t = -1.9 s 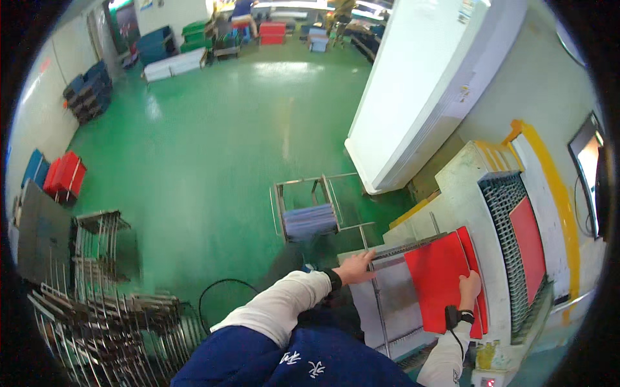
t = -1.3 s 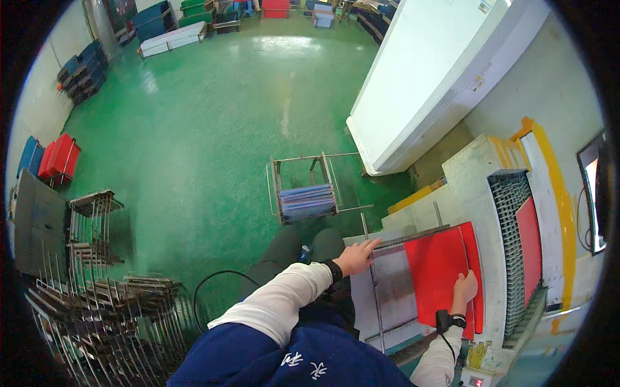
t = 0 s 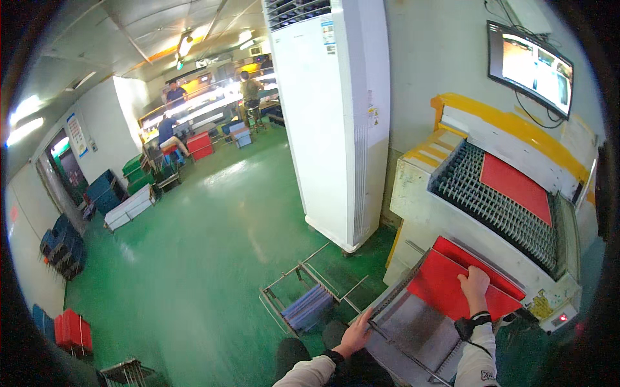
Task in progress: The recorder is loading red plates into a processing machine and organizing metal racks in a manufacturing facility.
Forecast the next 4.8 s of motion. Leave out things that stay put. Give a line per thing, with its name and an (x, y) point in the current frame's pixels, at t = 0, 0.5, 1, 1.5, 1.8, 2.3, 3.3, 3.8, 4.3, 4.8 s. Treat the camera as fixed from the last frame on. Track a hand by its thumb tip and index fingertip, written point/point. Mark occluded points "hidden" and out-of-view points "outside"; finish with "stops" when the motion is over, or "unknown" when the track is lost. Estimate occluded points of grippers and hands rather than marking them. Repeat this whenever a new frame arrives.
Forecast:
red plate: (455, 288) (456, 289) (457, 289) (458, 288) (457, 289) (457, 289) (457, 288) (457, 290) (462, 290) (486, 268)
left hand: (370, 330)/(370, 308) (370, 333)/(368, 310) (374, 330)/(369, 309) (375, 328)/(369, 310) (373, 330)/(368, 310) (371, 330)/(367, 310) (371, 330)/(368, 309) (371, 331)/(367, 311) (366, 330)/(363, 309) (362, 335)/(357, 314)
right hand: (461, 278)/(470, 276) (460, 278)/(469, 276) (461, 277)/(469, 275) (462, 276)/(470, 274) (461, 277)/(469, 275) (461, 277)/(469, 275) (462, 277)/(470, 275) (462, 278)/(470, 277) (463, 276)/(469, 277) (500, 242)/(509, 243)

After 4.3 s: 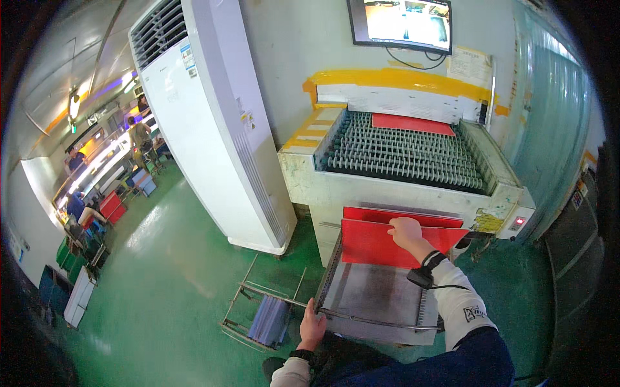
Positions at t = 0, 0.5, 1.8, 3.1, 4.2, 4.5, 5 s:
red plate: (392, 244) (410, 210) (426, 150) (414, 134) stops
red plate: (399, 216) (399, 216) (399, 216) (392, 241) (390, 236) stops
right hand: (388, 232)/(395, 230) (407, 188)/(416, 185) (438, 177)/(429, 182) (397, 233)/(401, 230) (399, 225)/(400, 223) stops

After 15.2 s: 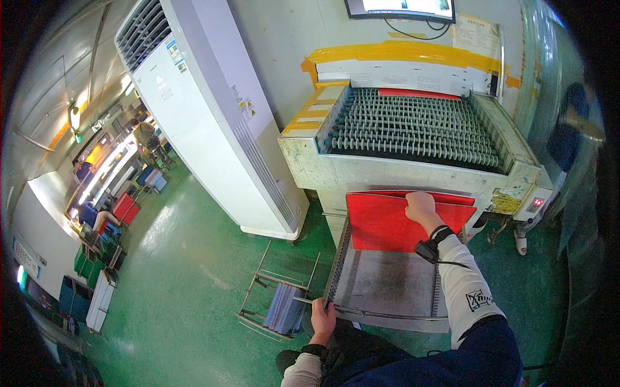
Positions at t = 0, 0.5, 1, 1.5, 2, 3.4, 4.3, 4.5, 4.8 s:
red plate: (401, 223) (400, 223) (400, 222) (403, 222) (404, 226) (422, 124) (416, 113) (417, 110) (417, 108)
right hand: (411, 207)/(411, 204) (411, 207)/(411, 205) (407, 208)/(411, 204) (411, 208)/(413, 205) (410, 210)/(413, 207) (443, 143)/(439, 143) (409, 151)/(412, 139) (408, 143)/(412, 132) (406, 140)/(411, 128)

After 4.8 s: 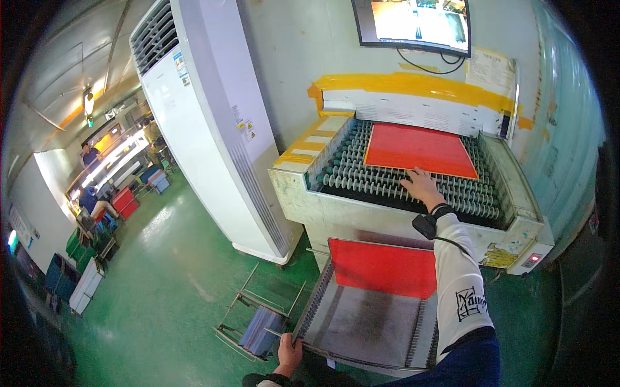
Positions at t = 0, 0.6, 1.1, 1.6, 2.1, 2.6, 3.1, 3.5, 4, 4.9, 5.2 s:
red plate: (383, 268) (383, 268) (383, 269) (380, 266) (374, 269) (370, 276) (378, 267) (377, 265) (377, 249) (418, 188) (409, 189)
right hand: (403, 183)/(410, 170) (390, 238)/(391, 230) (389, 257)/(395, 252) (390, 252)/(398, 248) (391, 253)/(388, 237) (387, 265)/(384, 251) (395, 248)/(401, 245) (394, 249)/(406, 245) (411, 212)/(425, 207) (453, 208)/(453, 208) (433, 215)/(430, 221)

